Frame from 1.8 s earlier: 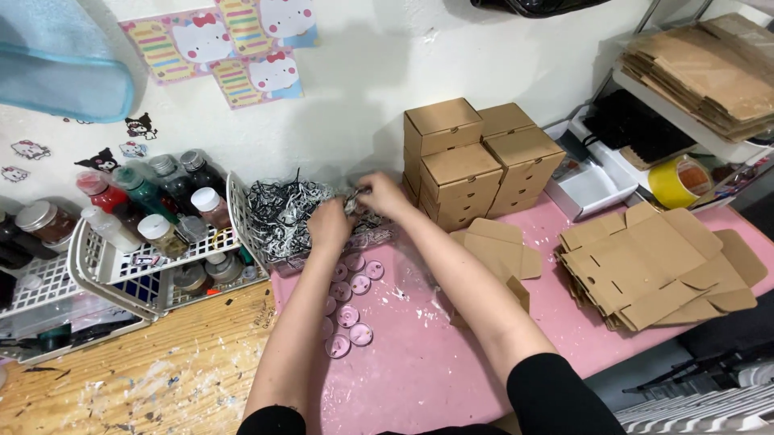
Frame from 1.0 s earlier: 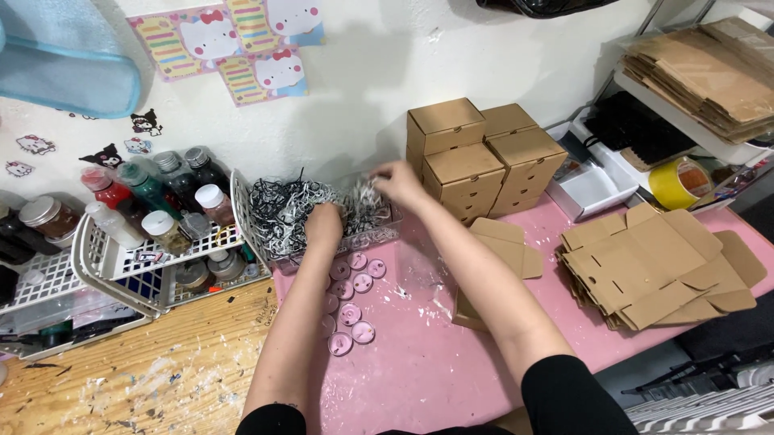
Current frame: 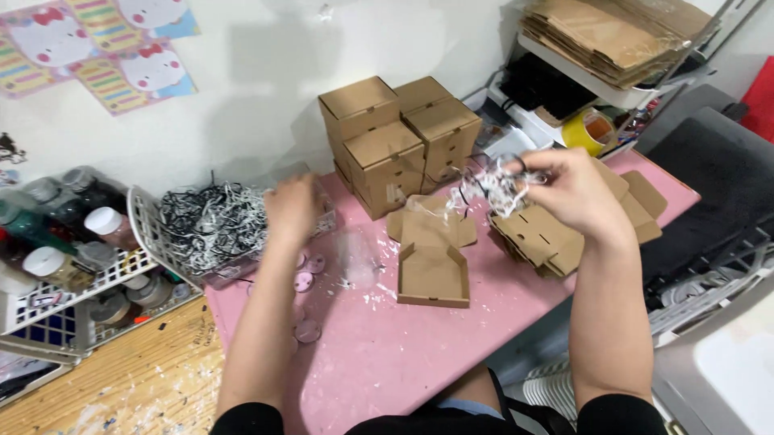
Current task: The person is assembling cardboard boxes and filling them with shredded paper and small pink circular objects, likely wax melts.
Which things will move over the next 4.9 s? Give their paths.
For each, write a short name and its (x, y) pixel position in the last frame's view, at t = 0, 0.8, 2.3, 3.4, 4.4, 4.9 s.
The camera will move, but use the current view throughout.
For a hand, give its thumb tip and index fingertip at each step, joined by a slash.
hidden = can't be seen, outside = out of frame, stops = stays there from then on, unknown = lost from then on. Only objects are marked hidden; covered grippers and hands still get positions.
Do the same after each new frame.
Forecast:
clump of black and white shredded paper: (493, 187) (474, 225) (445, 270) (444, 272) (438, 270) (447, 269)
left hand: (321, 200)/(314, 179) (335, 195)/(333, 175) (425, 288)/(433, 278) (398, 282)/(396, 278) (418, 282)/(418, 270) (432, 290)/(422, 284)
right hand: (515, 184)/(507, 170) (488, 222)/(480, 210) (453, 278)/(449, 265) (461, 276)/(448, 260) (454, 284)/(441, 276) (463, 192)/(465, 181)

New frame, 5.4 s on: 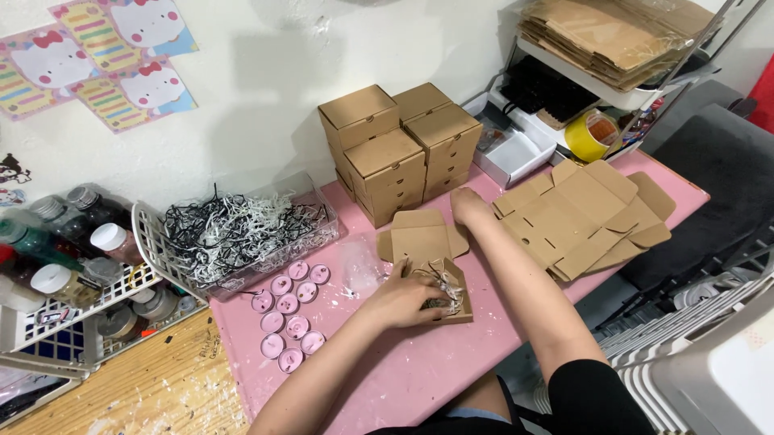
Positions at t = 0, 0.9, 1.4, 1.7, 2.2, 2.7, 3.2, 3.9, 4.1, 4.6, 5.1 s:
clump of black and white shredded paper: (444, 290) (426, 294) (424, 312) (432, 296) stops
small clear plastic bag: (360, 263) (360, 263) (362, 263) (363, 263) (370, 272) (377, 279) (388, 287) (393, 299) (393, 298) (395, 305) (395, 312)
left hand: (443, 312)/(447, 299) (415, 313)/(421, 307) (405, 291)/(413, 281) (373, 294)/(367, 280) (400, 344)/(388, 288) (375, 286)/(377, 261) (376, 272)/(382, 268) (395, 288)/(390, 281) (398, 292)/(392, 287) stops
right hand: (462, 206)/(461, 201) (439, 301)/(440, 290) (436, 328)/(442, 304) (441, 316)/(443, 297) (423, 305)/(421, 281) (385, 302)/(385, 268) (414, 279)/(414, 260) (413, 284)/(415, 256) (414, 289)/(412, 264) (414, 299)/(411, 275) (412, 308)/(409, 293)

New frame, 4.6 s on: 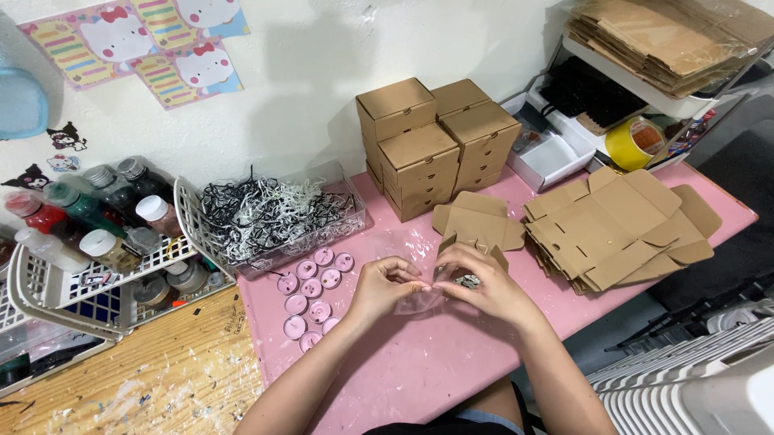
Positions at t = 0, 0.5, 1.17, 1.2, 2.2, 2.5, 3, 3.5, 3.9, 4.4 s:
small clear plastic bag: (421, 294) (421, 300) (441, 307) (441, 308) (424, 357) (416, 355) (417, 358) (426, 302) (453, 304) (455, 299)
round pink wax melt: (343, 262) (343, 262) (343, 262) (343, 262) (343, 262) (343, 262) (346, 260) (436, 254) (462, 252) (451, 276)
left hand: (423, 286)/(417, 277) (422, 288)/(421, 277) (428, 292)/(420, 277) (428, 292)/(421, 280) (424, 332)/(422, 327) (417, 326)/(416, 320) (419, 330)/(416, 325) (424, 297)/(426, 289) (449, 290)/(451, 280) (454, 279)/(455, 272)
right hand: (439, 290)/(438, 266) (437, 298)/(434, 284) (437, 305)/(440, 292) (438, 304)/(440, 292) (381, 260)/(368, 236) (355, 273)/(343, 241) (350, 273)/(349, 250) (447, 268)/(432, 240) (470, 262)/(458, 236) (478, 269)/(458, 256)

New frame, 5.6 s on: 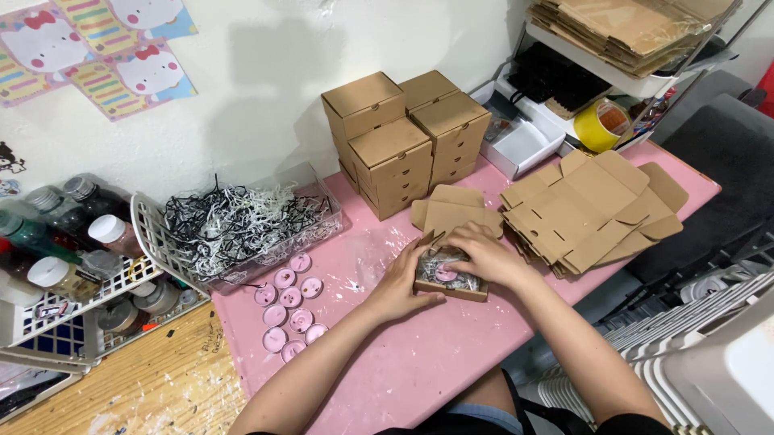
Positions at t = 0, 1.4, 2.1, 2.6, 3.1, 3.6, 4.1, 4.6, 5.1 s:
brown cardboard mailer box: (453, 248) (452, 249) (452, 252) (454, 262) (446, 260) (442, 262) (441, 257) (448, 254) (402, 127)
clump of black and white shredded paper: (450, 273) (452, 273) (450, 256) hidden hidden hidden hidden hidden hidden
left hand: (443, 302)/(427, 241) (444, 314)/(421, 244) (436, 282)/(413, 225) (435, 280)/(419, 239) (423, 262)/(420, 229) (421, 257)/(414, 240) (429, 265)/(425, 258) (442, 282)/(426, 259) (407, 153)/(380, 131)
right hand: (448, 270)/(443, 246) (483, 250)/(490, 232) (507, 251)/(490, 237) (495, 250)/(470, 241) (466, 266)/(461, 249) (459, 265)/(455, 247) (462, 268)/(455, 255) (459, 282)/(471, 252) (479, 269)/(485, 246)

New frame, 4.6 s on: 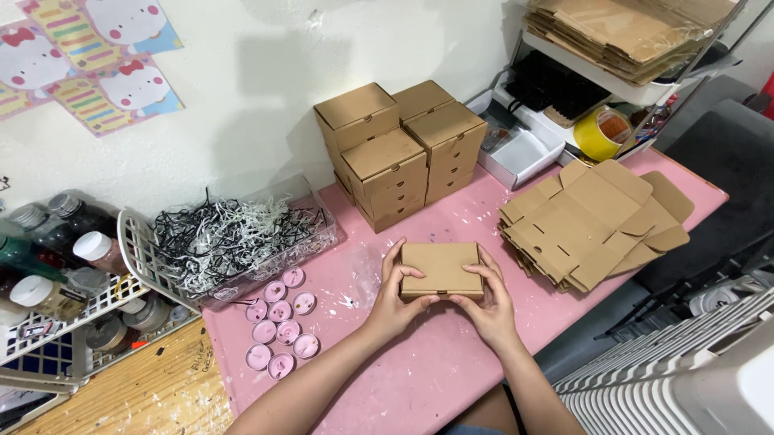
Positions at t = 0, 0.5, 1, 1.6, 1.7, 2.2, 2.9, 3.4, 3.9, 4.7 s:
brown cardboard mailer box: (441, 269) (391, 140) stops
brown cardboard mailer box: (580, 217) (580, 217) (580, 217) (581, 214) (579, 214) (582, 213) (494, 206) (431, 269) (445, 289) (438, 295)
left hand: (435, 299)/(418, 275) (397, 167)/(369, 144) (388, 159)/(365, 136) (482, 255)/(486, 233) (506, 275)/(513, 248) (519, 294)/(512, 251) (422, 219)/(462, 214) (380, 283)/(382, 256) (402, 331)/(386, 261) (425, 359)/(396, 267)
right hand: (453, 298)/(464, 267) (473, 285)/(478, 262) (521, 258)/(537, 238) (529, 254)/(532, 246) (528, 250)/(526, 250) (539, 257)/(534, 240) (497, 307)/(488, 297) (493, 350)/(508, 267) (487, 315)/(504, 284) (458, 312)/(471, 268)

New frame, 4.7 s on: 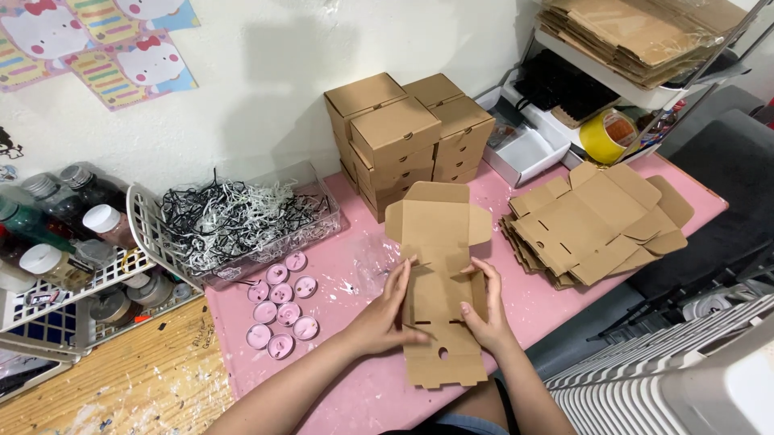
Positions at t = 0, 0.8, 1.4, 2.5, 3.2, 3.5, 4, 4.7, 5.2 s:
brown cardboard mailer box: (440, 286) (440, 257) (436, 265) (436, 270) (433, 272) (451, 267) (448, 255) stops
left hand: (426, 348)/(401, 256) (422, 303)/(400, 258) (418, 295)/(389, 254) (432, 339)/(407, 260) (425, 334)/(400, 264) (428, 329)/(408, 266) (384, 293)/(386, 271) (318, 254)/(314, 243) (267, 228)/(252, 190)
right hand: (460, 304)/(476, 260) (476, 292)/(480, 253) (458, 295)/(480, 260) (458, 302)/(466, 264) (466, 293)/(467, 273) (482, 290)/(482, 266) (467, 268)/(472, 244) (357, 283)/(347, 263) (282, 226)/(276, 212)

